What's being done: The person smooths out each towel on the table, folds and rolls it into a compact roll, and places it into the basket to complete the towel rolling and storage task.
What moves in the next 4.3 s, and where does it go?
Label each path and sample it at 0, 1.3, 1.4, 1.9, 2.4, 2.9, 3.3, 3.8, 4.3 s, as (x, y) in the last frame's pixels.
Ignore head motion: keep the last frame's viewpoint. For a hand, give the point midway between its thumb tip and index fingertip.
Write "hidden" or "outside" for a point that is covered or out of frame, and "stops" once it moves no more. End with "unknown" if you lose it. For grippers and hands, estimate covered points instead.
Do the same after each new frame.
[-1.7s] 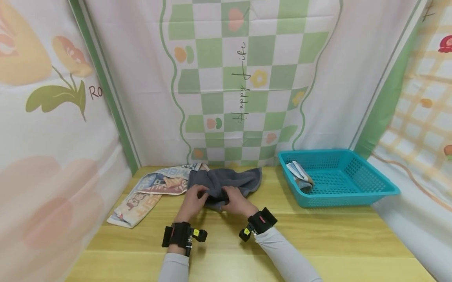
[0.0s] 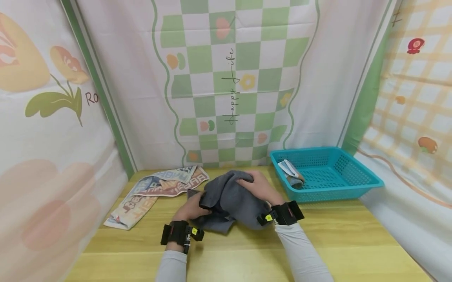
left hand: (215, 201) (214, 190) (211, 191) (215, 189) (232, 190) (235, 191) (217, 188) (204, 183) (199, 188)
right hand: (244, 182) (223, 229) (225, 224) (234, 191) (237, 184) (234, 187) (241, 183) (240, 195) (250, 204)

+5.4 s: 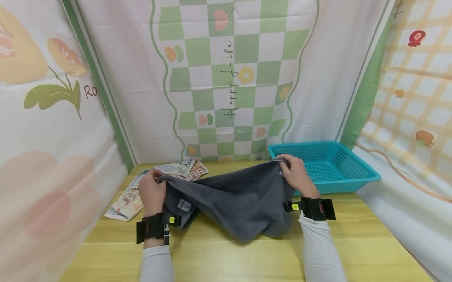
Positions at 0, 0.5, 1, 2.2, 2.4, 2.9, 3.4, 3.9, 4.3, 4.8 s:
dark gray towel: (233, 202) (225, 214) (222, 213) (225, 201) (228, 201) (226, 203) (232, 207) (236, 224) stops
left hand: (169, 178) (170, 176) (170, 178) (169, 185) (171, 187) (155, 192) (161, 217) (168, 211) (186, 194) (188, 193)
right hand: (284, 161) (271, 178) (257, 198) (287, 214) (294, 215) (311, 202) (323, 201) (317, 223) (294, 231) (296, 232)

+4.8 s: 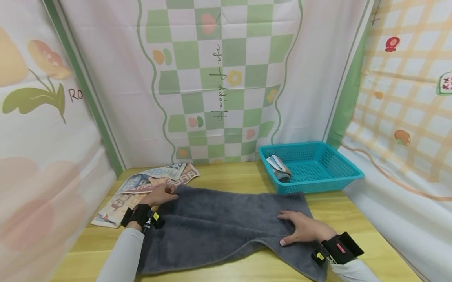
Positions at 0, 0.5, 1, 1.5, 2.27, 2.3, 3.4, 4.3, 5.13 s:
dark gray towel: (227, 224) (228, 226) (226, 223) (225, 227) (225, 225) (226, 225) (231, 222) (235, 225) (238, 229)
left hand: (179, 196) (186, 196) (176, 189) (176, 185) (174, 180) (175, 179) (170, 181) (166, 188) (167, 193)
right hand: (287, 231) (287, 230) (289, 231) (295, 230) (299, 229) (299, 229) (306, 230) (294, 232) (301, 260)

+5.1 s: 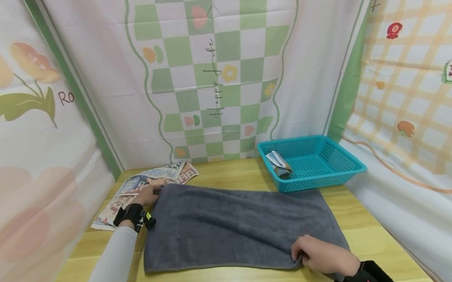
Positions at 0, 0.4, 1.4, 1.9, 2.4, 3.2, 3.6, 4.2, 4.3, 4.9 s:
right hand: (303, 259) (310, 230) (318, 224) (322, 220) (321, 220) (309, 243) (308, 242) (308, 241) (308, 238) (317, 199)

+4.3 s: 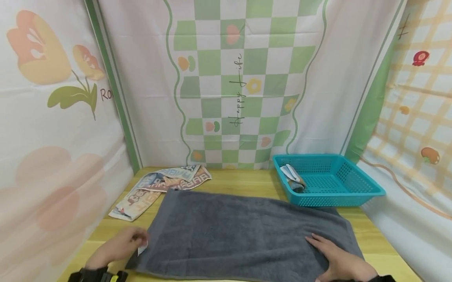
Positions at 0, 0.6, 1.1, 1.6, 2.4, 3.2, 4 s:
dark gray towel: (249, 239) (248, 239) (248, 237) (247, 237) (251, 234) (246, 218) (244, 232)
left hand: (155, 242) (182, 192) (184, 194) (181, 193) (176, 180) (161, 170) (151, 220)
right hand: (319, 256) (330, 217) (333, 222) (328, 224) (349, 193) (355, 178) (356, 241)

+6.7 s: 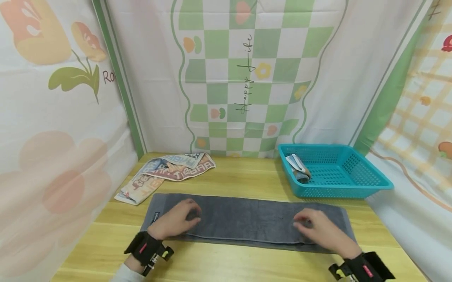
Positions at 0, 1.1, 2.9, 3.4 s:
dark gray towel: (249, 222) (272, 217) (275, 216) (287, 220)
left hand: (207, 218) (224, 203) (224, 202) (228, 205)
right hand: (299, 227) (332, 222) unknown

